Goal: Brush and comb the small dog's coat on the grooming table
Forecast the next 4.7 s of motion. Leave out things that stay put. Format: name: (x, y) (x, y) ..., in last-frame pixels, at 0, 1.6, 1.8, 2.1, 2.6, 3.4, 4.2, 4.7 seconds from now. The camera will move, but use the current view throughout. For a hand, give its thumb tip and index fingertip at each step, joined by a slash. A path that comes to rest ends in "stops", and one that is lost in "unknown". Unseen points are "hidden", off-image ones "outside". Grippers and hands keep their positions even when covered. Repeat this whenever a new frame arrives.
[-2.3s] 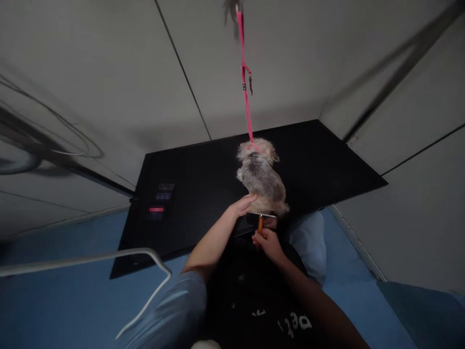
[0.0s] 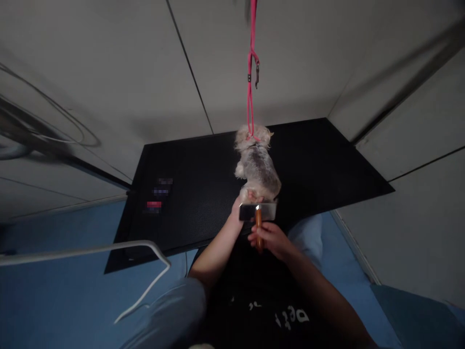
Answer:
slicker brush with orange handle: (258, 214) (263, 242) (274, 222) (276, 234) (280, 222) (270, 201) (260, 191) (288, 208)
small fluffy dog: (256, 169) (251, 193) (252, 188) (249, 187) (243, 180) (249, 168) (245, 177) (260, 178)
pink grooming leash loop: (250, 76) (250, 76) (250, 76) (250, 76) (250, 76) (241, 76) (199, 80) (205, 88)
left hand: (250, 194)/(251, 193) (263, 211)/(267, 215) (264, 211)/(270, 213) (266, 210)/(274, 211) (267, 200)/(269, 201) (236, 137)/(235, 137) (138, 111)/(146, 118) (255, 160)/(255, 158)
right hand: (252, 238)/(251, 240) (256, 244)/(257, 253) (260, 244)/(261, 249) (265, 247)/(266, 253) (265, 240)/(266, 246) (261, 214)/(262, 220) (251, 191)/(254, 191) (284, 213)/(287, 216)

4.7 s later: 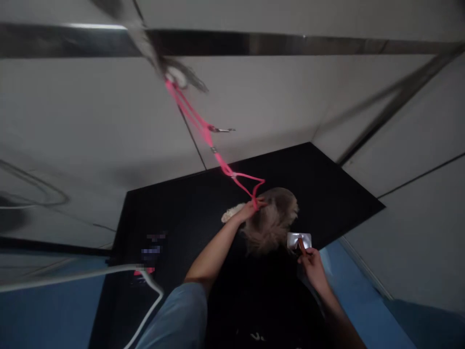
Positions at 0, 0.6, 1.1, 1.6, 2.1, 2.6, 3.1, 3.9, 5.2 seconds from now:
slicker brush with orange handle: (300, 243) (350, 244) (300, 210) (298, 224) (341, 214) (306, 223) (299, 238) (357, 232) (315, 209)
small fluffy dog: (269, 218) (280, 220) (275, 225) (286, 214) (292, 218) (285, 222) (284, 219) (296, 217) (296, 197)
pink grooming leash loop: (214, 150) (219, 160) (202, 154) stops
left hand: (261, 199)/(260, 197) (265, 229)/(265, 234) (261, 231)/(259, 236) (296, 249)/(291, 231) (288, 238)/(290, 236) (274, 238)/(274, 230) (271, 242)/(273, 237) (292, 234)/(298, 219) (305, 189)/(298, 186)
right hand: (298, 252)/(300, 252) (367, 250)/(370, 247) (300, 208)/(303, 203) (312, 206)/(313, 202) (341, 212)/(341, 207) (313, 217)/(311, 211) (309, 217)/(307, 210) (364, 226)/(368, 222) (331, 218)/(328, 218)

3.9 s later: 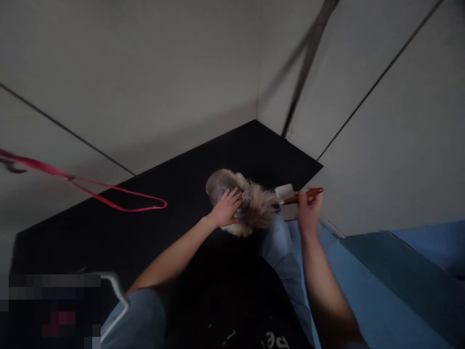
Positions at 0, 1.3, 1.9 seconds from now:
slicker brush with orange handle: (288, 201) (253, 189) (238, 217)
small fluffy dog: (240, 202) (236, 182) (230, 179)
left hand: (238, 220)/(242, 203) (241, 171)/(239, 170) (241, 174)/(231, 172)
right hand: (292, 193)/(297, 188) (268, 193)/(267, 195) (250, 202)/(250, 201)

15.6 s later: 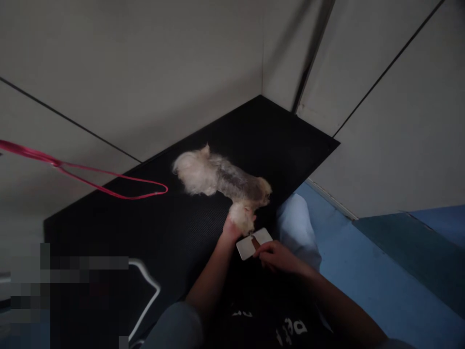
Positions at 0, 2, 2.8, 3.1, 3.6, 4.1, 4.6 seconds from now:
slicker brush with orange handle: (255, 243) (232, 230) (246, 252) (244, 242) (236, 231) (263, 235) (225, 211)
small fluffy dog: hidden (221, 195) (218, 196) (213, 186) (206, 189) (208, 186) (208, 184)
right hand: (259, 247)/(250, 248) (234, 242)/(236, 242) (247, 251)/(250, 253) (247, 249)/(251, 250) (251, 251)/(254, 253) (261, 246)/(264, 249) (241, 223)/(243, 232)

